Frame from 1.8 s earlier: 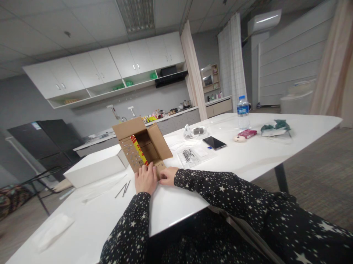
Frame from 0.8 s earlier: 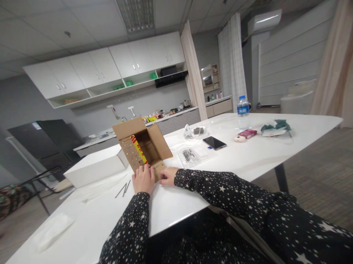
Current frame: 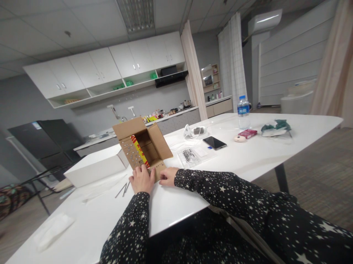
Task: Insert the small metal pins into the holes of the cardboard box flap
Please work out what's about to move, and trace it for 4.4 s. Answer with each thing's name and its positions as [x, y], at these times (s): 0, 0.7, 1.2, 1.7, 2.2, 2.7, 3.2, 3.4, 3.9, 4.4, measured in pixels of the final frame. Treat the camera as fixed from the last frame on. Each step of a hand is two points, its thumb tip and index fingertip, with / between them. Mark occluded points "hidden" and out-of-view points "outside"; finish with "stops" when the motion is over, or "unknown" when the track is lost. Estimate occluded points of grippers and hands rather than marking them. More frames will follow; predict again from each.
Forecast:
left hand: [153, 169]/[147, 169] [151, 169]/[147, 168] [150, 168]/[146, 168] [150, 168]/[146, 167] [146, 168]/[143, 168] [138, 169]/[137, 170] stops
right hand: [160, 184]/[162, 182] [158, 187]/[157, 182] [155, 197]/[151, 190] [154, 202]/[150, 197] [154, 199]/[150, 195] [156, 192]/[154, 190] [153, 198]/[146, 191] [151, 201]/[145, 193] [154, 192]/[154, 187] [156, 185]/[158, 183]

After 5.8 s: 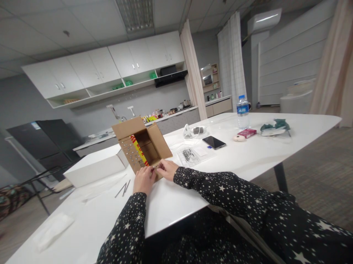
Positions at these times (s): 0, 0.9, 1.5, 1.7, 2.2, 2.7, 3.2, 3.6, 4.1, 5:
left hand: [154, 172]/[154, 170] [156, 172]/[157, 169] [154, 170]/[154, 168] [154, 170]/[155, 169] [155, 170]/[156, 170] [156, 169]/[156, 168] [155, 171]/[157, 168] [156, 170]/[158, 167] [156, 169]/[157, 167] [156, 167]/[157, 162]
right hand: [157, 170]/[160, 169] [157, 169]/[158, 168] [157, 170]/[157, 169] [157, 171]/[157, 170] [157, 173]/[158, 173] [158, 180]/[158, 180] stops

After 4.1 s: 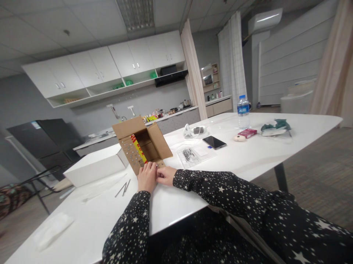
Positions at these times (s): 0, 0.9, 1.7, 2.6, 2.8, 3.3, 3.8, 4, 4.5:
left hand: [156, 169]/[157, 167] [157, 167]/[157, 162] [157, 167]/[157, 166] [156, 169]/[157, 167] [156, 169]/[157, 167] [155, 171]/[157, 168] [151, 167]/[152, 165] [147, 166]/[150, 165] [141, 169]/[146, 168]
right hand: [158, 180]/[160, 180] [158, 181]/[160, 181] [158, 182]/[160, 181] [158, 182]/[160, 183] [157, 182]/[159, 183] [157, 183]/[159, 184] [154, 181]/[155, 181] [153, 180]/[153, 181] [151, 183]/[150, 184]

